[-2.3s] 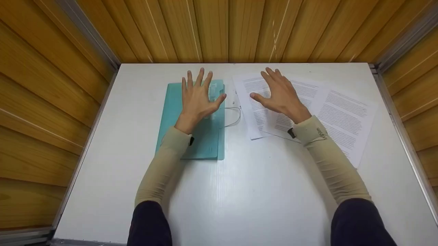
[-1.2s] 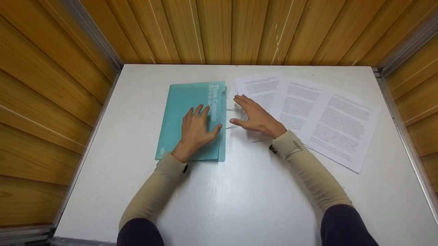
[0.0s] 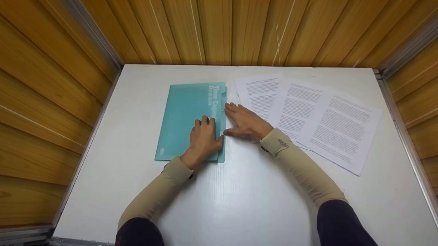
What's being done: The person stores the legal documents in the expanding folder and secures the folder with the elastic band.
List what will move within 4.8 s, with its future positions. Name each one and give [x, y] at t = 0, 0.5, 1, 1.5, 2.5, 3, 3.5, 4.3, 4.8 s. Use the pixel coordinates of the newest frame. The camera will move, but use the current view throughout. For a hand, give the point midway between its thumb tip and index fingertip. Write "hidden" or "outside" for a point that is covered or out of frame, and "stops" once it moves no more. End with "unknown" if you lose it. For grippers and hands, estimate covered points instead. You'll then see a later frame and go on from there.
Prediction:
left hand: [221, 131] [219, 133] [216, 134] [210, 133] [198, 123] [192, 119] [185, 119] [179, 115] [179, 117]

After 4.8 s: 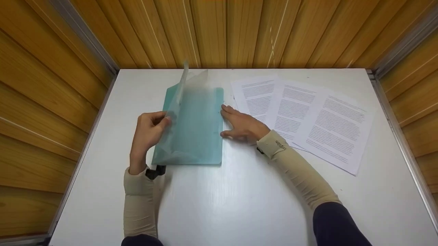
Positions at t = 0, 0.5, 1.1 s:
right hand: [224, 124] [224, 122] [236, 117]

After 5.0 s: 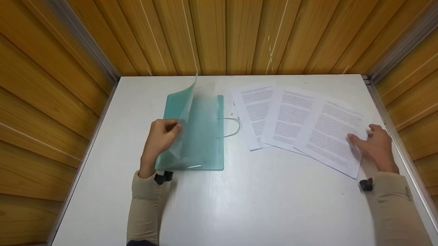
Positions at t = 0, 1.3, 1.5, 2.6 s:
right hand: [366, 132] [366, 137] [365, 139] [375, 136]

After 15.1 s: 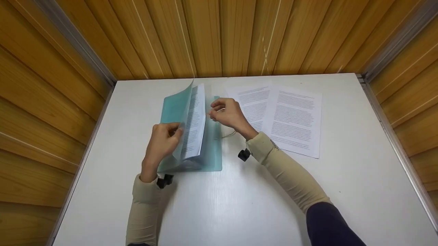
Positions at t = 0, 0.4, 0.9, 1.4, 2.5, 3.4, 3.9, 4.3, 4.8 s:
right hand: [213, 112] [224, 108] [248, 101] [270, 96] [301, 101] [315, 112] [321, 117] [323, 121] [321, 124]

